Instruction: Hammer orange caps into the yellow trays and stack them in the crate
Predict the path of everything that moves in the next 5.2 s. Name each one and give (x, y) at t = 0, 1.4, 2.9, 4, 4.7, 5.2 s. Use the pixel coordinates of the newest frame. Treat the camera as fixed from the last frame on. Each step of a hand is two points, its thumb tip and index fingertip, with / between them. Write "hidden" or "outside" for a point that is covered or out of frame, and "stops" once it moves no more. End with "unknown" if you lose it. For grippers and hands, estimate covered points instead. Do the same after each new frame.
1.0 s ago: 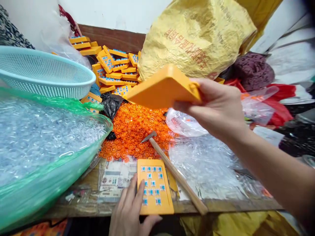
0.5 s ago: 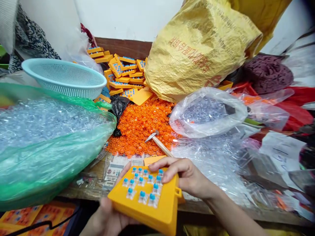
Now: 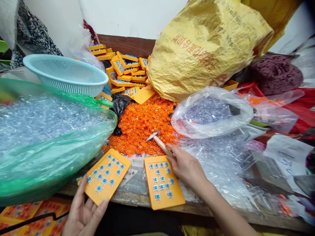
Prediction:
wooden-handled hammer: (172, 157) (182, 189) (184, 180) (188, 181) (190, 179) (197, 180)
left hand: (105, 192)/(84, 173) (163, 212)/(159, 172) (153, 162)/(158, 145) (163, 162)/(166, 164) (156, 160)/(156, 145) (158, 150)/(162, 145)
right hand: (171, 155)/(166, 146) (176, 199)/(182, 187) (188, 190)/(183, 173) (190, 191)/(188, 173) (193, 188)/(188, 170) (196, 188)/(196, 172)

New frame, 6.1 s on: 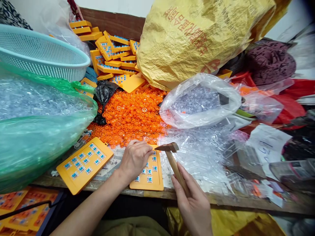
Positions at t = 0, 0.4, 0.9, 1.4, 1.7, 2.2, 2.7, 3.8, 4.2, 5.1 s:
wooden-handled hammer: (177, 170) (177, 170) (176, 167) (184, 165) (185, 172) (183, 171) (182, 170) (186, 181) (182, 183) (184, 181)
left hand: (153, 151)/(154, 155) (152, 154)/(153, 141) (150, 154)/(148, 131) (147, 139)/(150, 138) (155, 148)/(159, 149) (154, 153)/(156, 137) (133, 141)/(138, 140) (156, 159)/(160, 160) (155, 158)/(160, 151) (141, 154)/(143, 140)
right hand: (175, 179)/(176, 163) (175, 178)/(175, 163) (176, 178)/(172, 161) (180, 172)/(184, 159) (182, 179)/(184, 166) (181, 180)/(179, 163) (179, 178)/(181, 163) (182, 190)/(183, 175) (181, 193)/(181, 176) (183, 191)/(183, 173)

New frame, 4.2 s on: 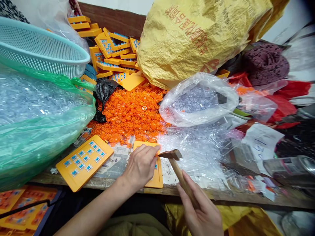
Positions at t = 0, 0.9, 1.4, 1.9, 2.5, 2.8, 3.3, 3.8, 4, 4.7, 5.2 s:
wooden-handled hammer: (182, 179) (184, 177) (178, 178) (180, 179) (173, 190) (168, 188) (181, 187) (172, 188) (171, 188) (178, 182) (179, 184)
left hand: (155, 156)/(160, 148) (142, 151)/(144, 137) (127, 149)/(131, 136) (127, 154)/(130, 155) (145, 168)/(146, 165) (143, 170)/(146, 168) (123, 148)/(129, 149) (127, 157)/(134, 158) (134, 166)/(141, 152) (128, 144)/(132, 146) (136, 152)/(142, 147)
right hand: (180, 188)/(180, 173) (183, 187)/(183, 170) (179, 188)/(177, 171) (180, 189)/(179, 173) (175, 202)/(173, 184) (175, 204)/(169, 183) (180, 196)/(180, 178) (172, 199)/(171, 182) (172, 199)/(170, 182) (176, 192)/(178, 174) (179, 193)/(179, 177)

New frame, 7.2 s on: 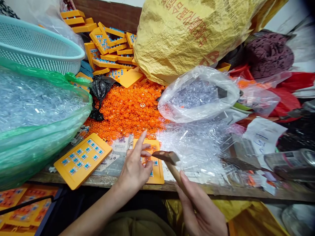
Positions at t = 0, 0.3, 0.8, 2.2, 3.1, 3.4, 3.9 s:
wooden-handled hammer: (179, 180) (174, 181) (175, 180) (172, 177) (166, 171) (165, 173) (180, 183)
left hand: (148, 160)/(144, 133) (147, 161)/(140, 134) (147, 163)/(139, 137) (145, 160)/(141, 136) (126, 135)/(130, 134) (127, 144)/(130, 141) (121, 169)/(129, 166)
right hand: (179, 191)/(176, 173) (179, 192)/(174, 174) (177, 190)/(175, 173) (178, 191)/(174, 172) (158, 177)/(167, 158) (158, 177)/(167, 157) (175, 190)/(181, 175)

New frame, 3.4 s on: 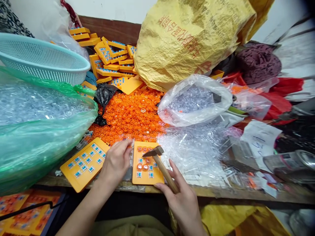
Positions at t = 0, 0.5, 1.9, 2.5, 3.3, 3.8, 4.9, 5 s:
yellow tray with blue switches: (148, 163) (148, 163) (148, 163) (148, 163) (148, 163) (148, 163) (127, 191) (125, 195)
wooden-handled hammer: (167, 176) (182, 186) hidden (182, 181) (175, 182) (171, 182) (150, 164) (160, 176)
left hand: (130, 148)/(133, 145) (125, 171)/(132, 169) unknown
right hand: (160, 180)/(169, 160) (177, 193)/(183, 178) unknown

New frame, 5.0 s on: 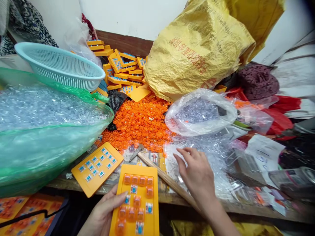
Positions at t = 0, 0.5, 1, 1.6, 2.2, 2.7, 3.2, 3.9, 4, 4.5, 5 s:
yellow tray with blue switches: (136, 203) (148, 192) (148, 189) (145, 187) (142, 182) (138, 178) (137, 175) (138, 170) (138, 172) (134, 172) (139, 181)
clear plastic strip: hidden (172, 138) (149, 179) (144, 176) (136, 170) (134, 167) (133, 165) (134, 166) (134, 166) (131, 169) (134, 171)
clear plastic strip: hidden hidden hidden hidden (171, 135) (142, 187) (143, 192) (147, 189) (148, 190) (141, 190) (146, 200)
left hand: (129, 192)/(133, 177) (134, 175)/(141, 166) (140, 176)/(140, 163) (139, 172)/(135, 160) (141, 203)/(130, 162) (135, 179)/(132, 160) (143, 199)/(131, 158) (149, 190)/(128, 161) (148, 191)/(129, 160) (142, 186)/(124, 163) (145, 193)/(129, 165)
right hand: (173, 155)/(171, 150) (176, 149)/(170, 140) (150, 180)/(154, 166) (169, 148)/(169, 142) (176, 138)/(172, 134) (154, 193)/(144, 184) (154, 193)/(145, 187) (153, 189)/(158, 184) (154, 191)/(158, 185) (147, 185)/(155, 183) (176, 111)/(179, 109)

